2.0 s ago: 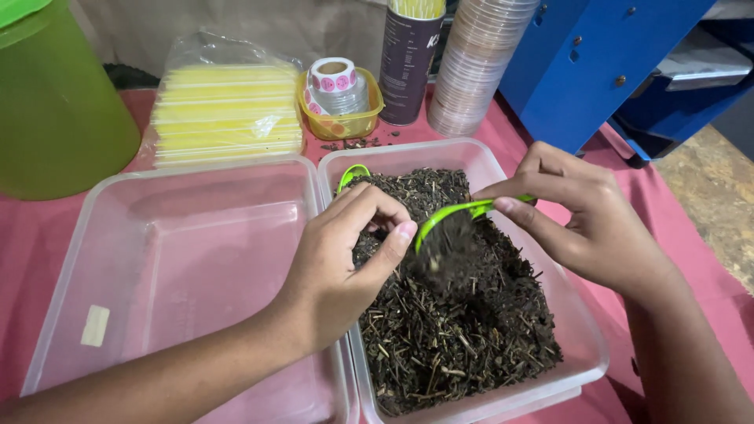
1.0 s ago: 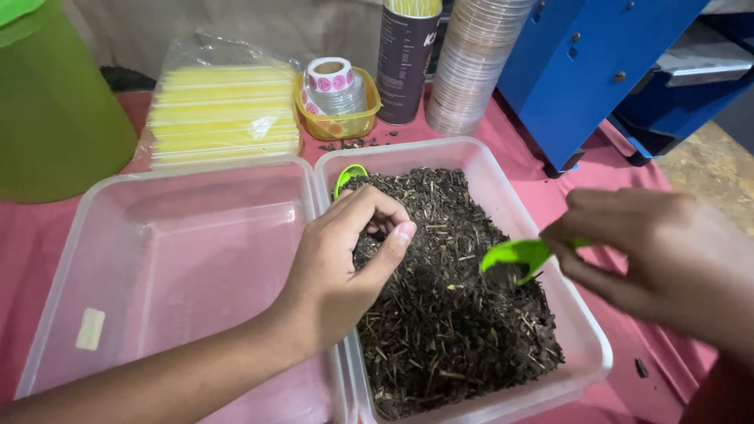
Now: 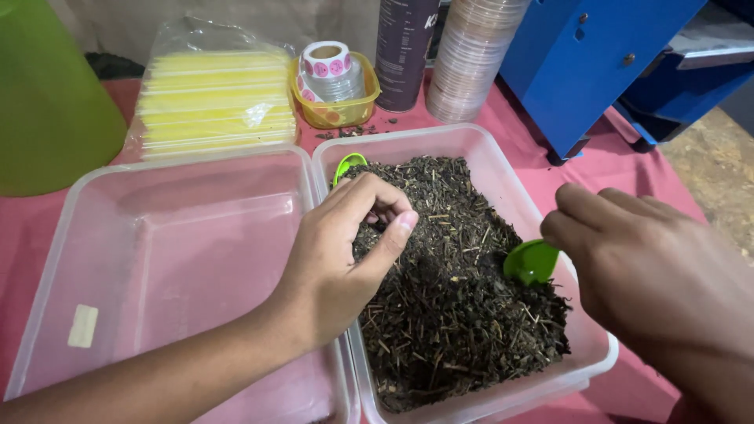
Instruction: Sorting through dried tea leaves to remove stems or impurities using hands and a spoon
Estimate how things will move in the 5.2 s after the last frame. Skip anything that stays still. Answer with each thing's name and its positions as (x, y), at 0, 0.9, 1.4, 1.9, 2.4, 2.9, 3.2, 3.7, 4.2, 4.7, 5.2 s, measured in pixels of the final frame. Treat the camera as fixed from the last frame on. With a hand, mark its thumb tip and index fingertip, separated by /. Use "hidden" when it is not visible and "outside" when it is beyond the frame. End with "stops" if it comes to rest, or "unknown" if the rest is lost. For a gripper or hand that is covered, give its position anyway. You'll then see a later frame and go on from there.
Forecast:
green plastic spoon: (537, 258) (513, 256) (551, 281) (525, 295) (517, 290) (474, 256) (474, 238) (511, 278) (486, 229) (487, 250) (487, 250)
thin dark tea stem: hidden hidden hidden hidden hidden hidden hidden (418, 222) (441, 239) (441, 243) (446, 244)
left hand: (410, 218)/(407, 225) (408, 217)/(405, 223) (410, 215)/(407, 224) (410, 216)/(407, 224) (409, 216)/(406, 225) (406, 211)/(403, 220) (407, 214)/(404, 222) (413, 231)/(409, 229) (430, 239)/(421, 253) (439, 253)/(424, 251) (434, 250)/(426, 248)
right hand: (582, 239)/(570, 249) (510, 243)/(510, 245) (556, 277)/(568, 273) (503, 282)/(527, 300) (519, 299)/(502, 296) (486, 255)/(485, 251) (488, 232)/(488, 234) (507, 267)/(522, 270) (491, 245)/(469, 192) (451, 266)/(448, 237) (447, 252)/(451, 247)

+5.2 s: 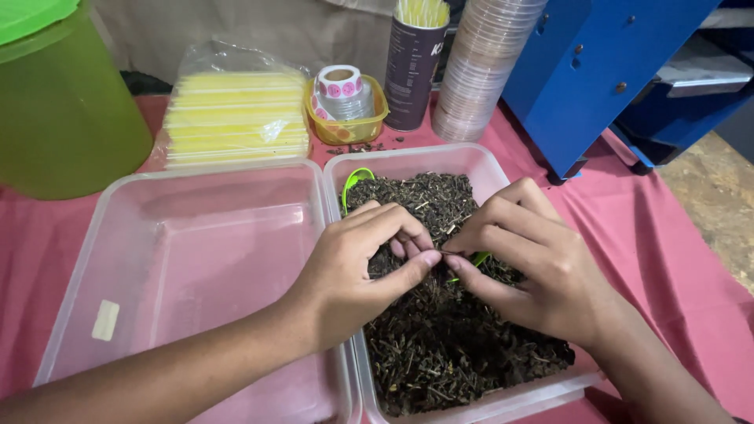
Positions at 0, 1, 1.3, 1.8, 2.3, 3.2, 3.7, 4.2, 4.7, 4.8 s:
left hand: (434, 258)/(427, 256) (423, 248)/(426, 250) (424, 251)/(421, 252) (421, 249)/(416, 261) (423, 256)/(422, 255) stops
right hand: (445, 259)/(449, 254) (457, 249)/(458, 245) (454, 250)/(458, 248) (453, 255)/(452, 247) (452, 256)/(452, 247) (453, 255)/(449, 246) (455, 255)/(451, 248) (442, 264)/(446, 249) (447, 260)/(443, 243) (451, 255)/(447, 241)

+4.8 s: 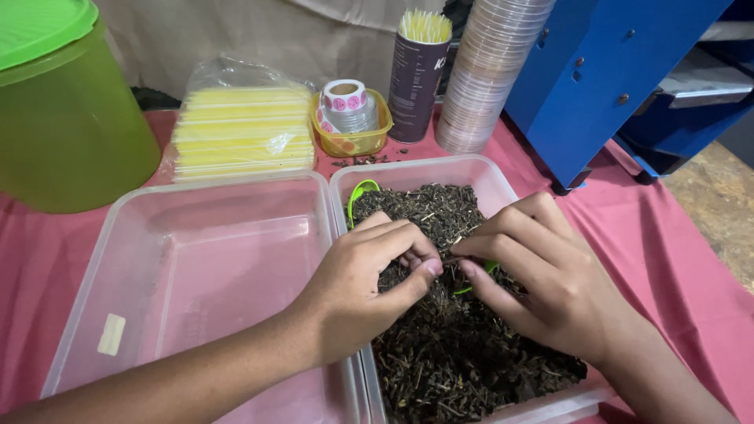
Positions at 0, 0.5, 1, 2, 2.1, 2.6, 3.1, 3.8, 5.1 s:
thin dark tea stem: (450, 259) (449, 262) (463, 254) (454, 248) stops
left hand: (435, 266)/(433, 272) (439, 270)/(429, 278) (449, 279)/(440, 275) (443, 254)/(434, 250) (443, 255)/(433, 248) (446, 253)/(436, 250) (446, 251)/(436, 248) stops
right hand: (460, 267)/(456, 253) (460, 269)/(458, 258) (471, 258)/(468, 252) (461, 258)/(468, 251) (461, 258)/(469, 251) (458, 261)/(458, 249) (458, 261)/(458, 248) (462, 262)/(452, 243) (460, 251)/(472, 246)

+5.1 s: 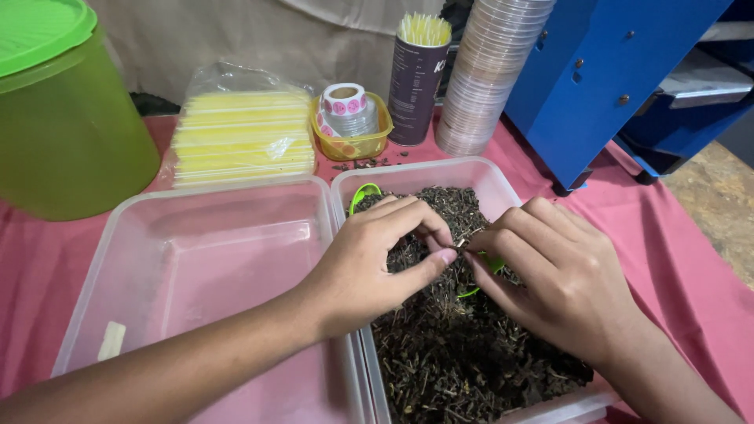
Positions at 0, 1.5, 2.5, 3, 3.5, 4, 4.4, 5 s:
thin dark tea stem: (459, 249) (459, 249) (457, 249) (455, 252) (455, 251) (456, 257) (457, 254) (459, 268)
left hand: (449, 255)/(443, 248) (448, 255)/(445, 252) (446, 254)/(440, 253) (443, 257)/(441, 251) (445, 259)/(444, 255) (449, 268)/(445, 259) (449, 262)/(445, 261) (457, 279)/(446, 268)
right hand: (465, 255)/(478, 250) (467, 259)/(480, 252) (464, 258)/(473, 255) (461, 258)/(468, 252) (459, 256)/(468, 254) (458, 260)/(467, 254) (461, 262)/(467, 254) (463, 274)/(472, 264)

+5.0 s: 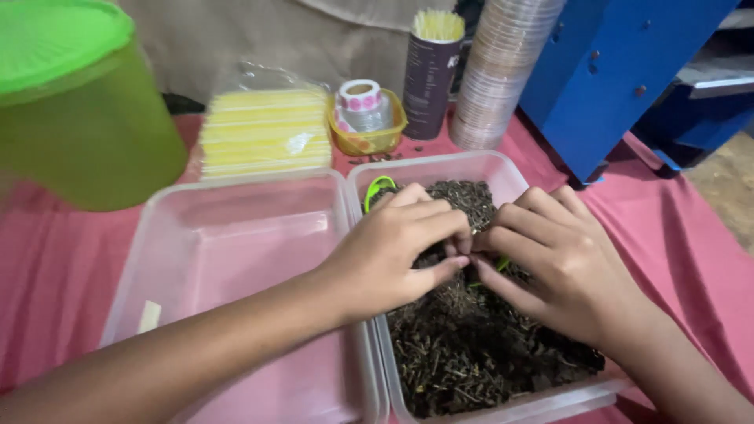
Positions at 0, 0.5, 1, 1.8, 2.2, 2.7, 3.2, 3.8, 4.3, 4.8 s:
green plastic spoon: (502, 263) (502, 263) (502, 263) (502, 263) (502, 263) (502, 263) (508, 235) (517, 213) (539, 240) (515, 265)
thin dark tea stem: (470, 253) (396, 254) hidden hidden hidden hidden hidden hidden (300, 284) (300, 284)
left hand: (468, 265)/(457, 253) (389, 267)/(382, 244) (274, 294)/(259, 285) (281, 285)/(275, 276) (385, 295)/(389, 283) (411, 238)/(429, 240) (410, 259)/(417, 253) (461, 279)/(458, 266) (488, 330)/(451, 304) (487, 315)/(454, 293)
right hand: (473, 260)/(482, 250) (407, 266)/(413, 248) (305, 282)/(308, 265) (333, 230)/(336, 224) (509, 216)/(519, 194) (529, 211)/(534, 212) (518, 231)/(539, 232) (527, 201)/(555, 214) (551, 229)/(573, 236) (522, 252)/(561, 269)

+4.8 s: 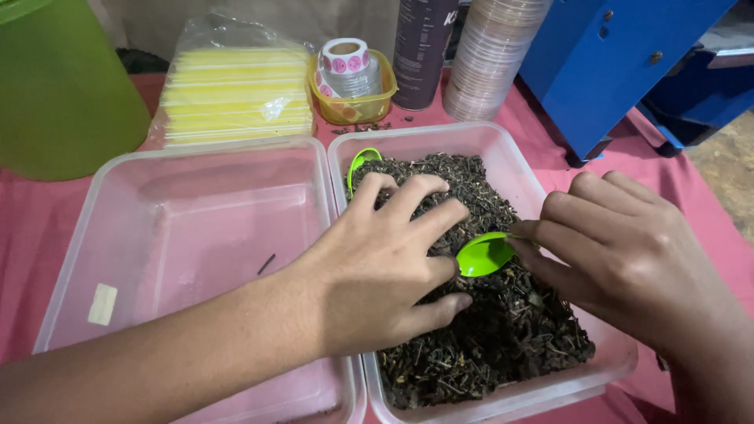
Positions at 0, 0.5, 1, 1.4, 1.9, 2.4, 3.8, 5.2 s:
green plastic spoon: (501, 247) (497, 246) (497, 248) (505, 248) (506, 199) (513, 184) (482, 218) (517, 159)
light brown tea stem: hidden (459, 278) (460, 275) (471, 275) (463, 266) (459, 226) hidden hidden
left hand: (468, 301)/(433, 276) (437, 285)/(428, 274) (434, 279)/(427, 270) (443, 292)/(441, 275) (441, 261)/(430, 255) (434, 230)/(422, 235) (414, 157)/(415, 165) (406, 153)/(404, 162)
right hand: (510, 232)/(551, 252) (500, 247)/(506, 234) (505, 245)/(506, 233) (509, 241)/(516, 236) (517, 197)/(532, 191) (520, 191)/(536, 195) (525, 228)/(501, 200) (543, 165)/(538, 154)

